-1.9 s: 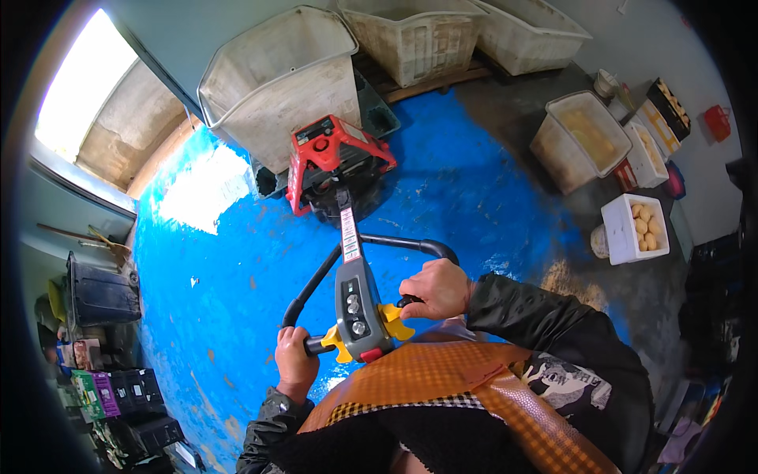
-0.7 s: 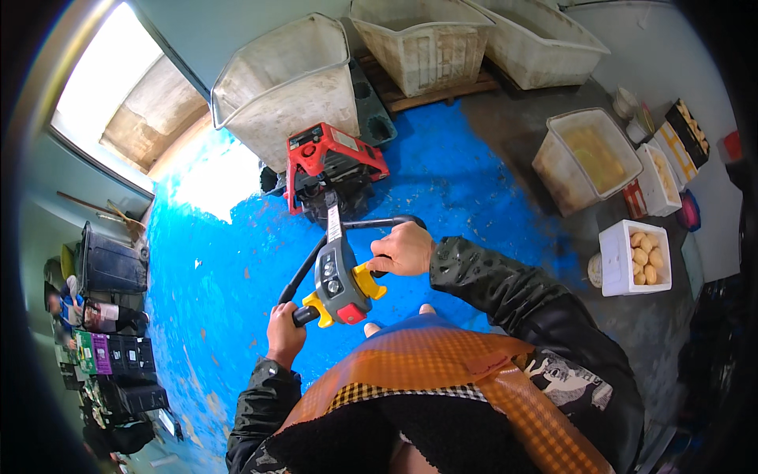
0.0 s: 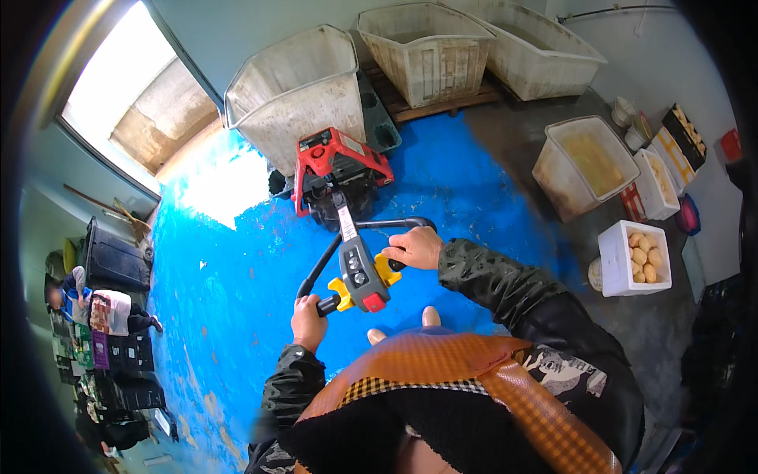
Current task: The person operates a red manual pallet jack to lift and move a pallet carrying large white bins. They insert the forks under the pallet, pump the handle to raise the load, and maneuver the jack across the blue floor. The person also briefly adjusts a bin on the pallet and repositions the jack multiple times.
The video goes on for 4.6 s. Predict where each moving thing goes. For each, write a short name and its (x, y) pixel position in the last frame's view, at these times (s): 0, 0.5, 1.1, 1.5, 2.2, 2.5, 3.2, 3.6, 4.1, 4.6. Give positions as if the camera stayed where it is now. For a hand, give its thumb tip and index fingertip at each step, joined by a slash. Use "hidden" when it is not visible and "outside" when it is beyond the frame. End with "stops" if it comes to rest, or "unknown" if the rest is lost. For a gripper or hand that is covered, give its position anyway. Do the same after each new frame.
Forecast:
red pallet jack: (338, 180) (318, 148) (324, 126) (340, 120) (357, 107) (348, 107) (323, 103) (317, 106) (277, 149) (267, 156)
left hand: (317, 312)/(318, 303) (308, 278)/(310, 271) (305, 269)/(305, 264) (305, 268)/(301, 262) (295, 266)/(290, 251) (294, 252)/(291, 243) (280, 239)/(278, 233) (265, 242)/(265, 237) (247, 260)/(247, 256) (249, 264)/(251, 257)
right hand: (383, 254)/(400, 252) (366, 233)/(385, 225) (368, 227)/(381, 211) (364, 220)/(378, 208) (353, 187)/(368, 190) (346, 188)/(364, 189) (323, 182)/(346, 180) (308, 187)/(329, 197) (285, 206)/(291, 226) (270, 223)/(275, 232)

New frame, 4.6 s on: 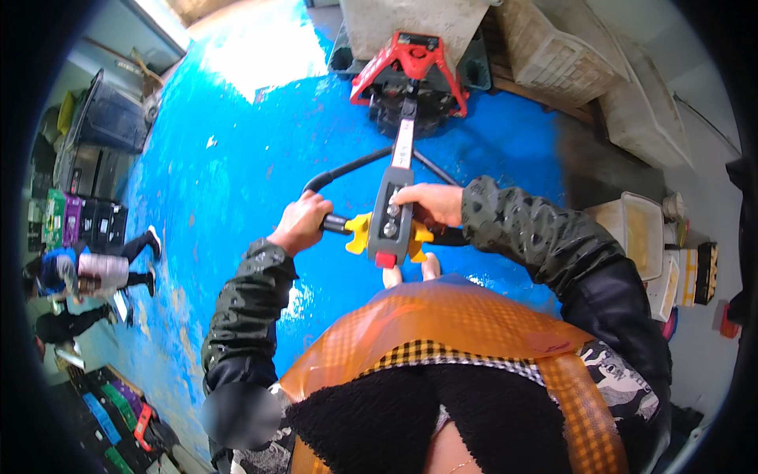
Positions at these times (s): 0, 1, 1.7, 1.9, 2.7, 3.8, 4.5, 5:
red pallet jack: (410, 95) (422, 80) (390, 28) (391, 24) (361, 90) stops
left hand: (317, 223)/(324, 217) (325, 193)/(329, 189) (338, 82)/(335, 43) (329, 45)/(331, 19) (227, 64)/(228, 58) outside outside outside
right hand: (390, 201)/(385, 210) (401, 167)/(398, 182) (502, 44)/(498, 51) outside (534, 34)/(535, 42) outside/(377, 9) outside outside

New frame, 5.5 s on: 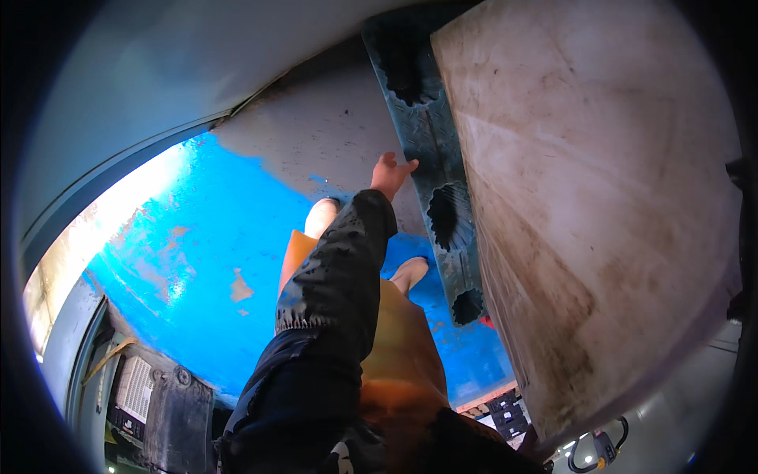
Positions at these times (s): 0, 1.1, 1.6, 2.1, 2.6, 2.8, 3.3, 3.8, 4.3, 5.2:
red pallet jack: (487, 321) (487, 321) (487, 321) (487, 321) (487, 321) (487, 321) (487, 321) (572, 430) (568, 426) (564, 441)
dark green plastic pallet: (436, 178) (439, 175) (432, 173) (479, 268) (518, 367) stops
large white plastic bin: (586, 213) (586, 213) (593, 210) (607, 377) stops
left hand: (413, 159)/(395, 154) (420, 156)/(411, 162) (417, 161)/(403, 158) (424, 337)/(416, 322) (508, 448)/(502, 437) (529, 458)/(524, 450) (591, 448)/(590, 441) (615, 459)/(616, 446) (613, 456)/(610, 455) (565, 441)/(566, 438)
right hand: (524, 418)/(541, 409) (534, 391)/(549, 383) (534, 397)/(548, 389) (558, 396)/(570, 390) (509, 461)/(527, 453) (471, 455)/(472, 449) (497, 446)/(496, 440) (462, 435)/(459, 432) (492, 431)/(491, 428) (498, 412)/(497, 409)

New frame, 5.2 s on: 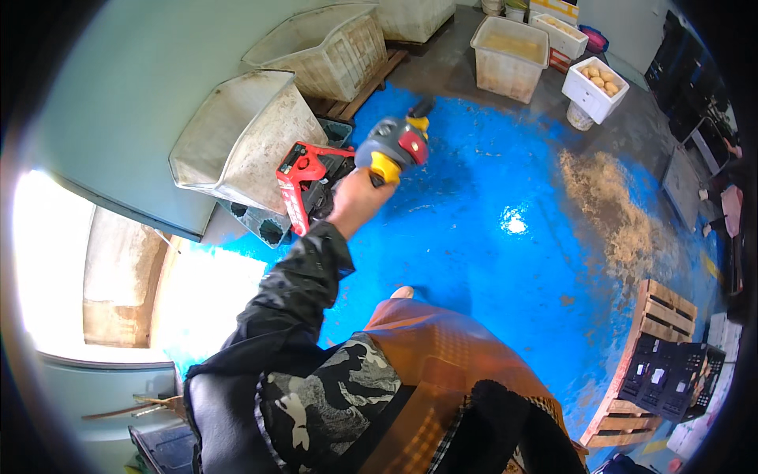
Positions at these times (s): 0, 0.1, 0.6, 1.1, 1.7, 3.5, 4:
red pallet jack: (320, 180) (324, 189) (328, 189) (330, 191) (344, 200) (364, 217) (364, 217)
left hand: (396, 182)/(377, 178) (419, 208)/(393, 195) (437, 220)/(407, 209) (438, 226)/(407, 214) (480, 221)/(438, 203) (301, 360)/(288, 345) (235, 329)/(231, 322)
right hand: (513, 379)/(514, 378) (528, 397)/(529, 397) (547, 372)/(547, 368) (579, 333)/(579, 339) (590, 339)/(592, 347) (447, 325)/(453, 326) (300, 279)/(305, 274)

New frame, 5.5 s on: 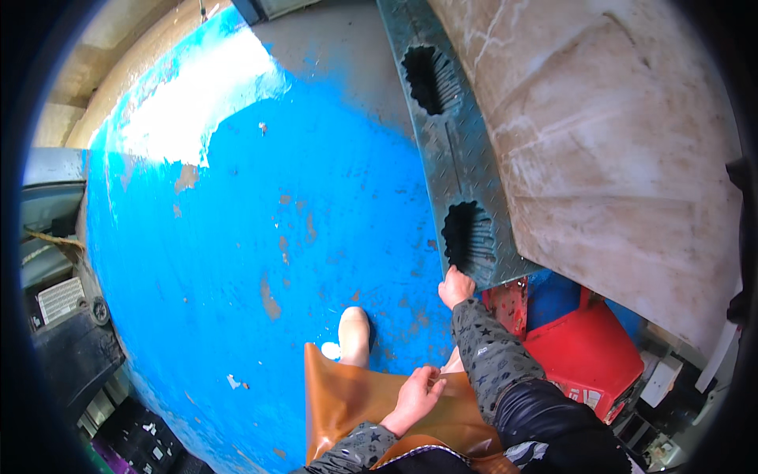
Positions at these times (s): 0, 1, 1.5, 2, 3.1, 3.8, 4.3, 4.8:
dark green plastic pallet: (456, 154) (470, 176) (443, 119) stops
large white plastic bin: (604, 154) (604, 154) (604, 154) (604, 154) (580, 3) (571, 23) outside outside
left hand: (444, 381)/(437, 373) (457, 381)/(451, 369) (373, 389)/(367, 380) outside unknown
right hand: (447, 282)/(452, 274) (463, 291)/(470, 286) (515, 382)/(509, 374) (677, 334)/(659, 334) (587, 260)/(592, 285) (618, 255)/(617, 246) (629, 99)/(612, 90) (659, 53)/(643, 63)

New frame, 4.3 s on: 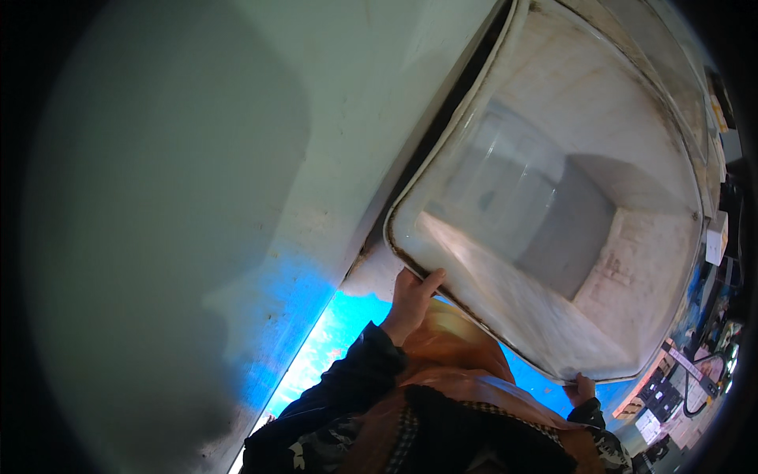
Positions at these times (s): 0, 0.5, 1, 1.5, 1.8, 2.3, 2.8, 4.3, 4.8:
large white plastic bin: (545, 207) (545, 203) (575, 223) (612, 233) stops
left hand: (442, 272)/(441, 265) (440, 294)/(442, 280) (407, 271)/(409, 266) (611, 380)/(621, 366) (621, 415)/(624, 410) (634, 422)/(634, 419) (646, 421)/(645, 419) (694, 356)/(693, 353) (708, 327)/(706, 326)
right hand: (578, 372)/(574, 371) (580, 381)/(577, 379) (576, 370)/(584, 367) (562, 433)/(564, 422) (569, 442)/(569, 434) (534, 462)/(530, 462) (596, 440)/(592, 441) (686, 343)/(683, 341) (687, 326)/(685, 326)

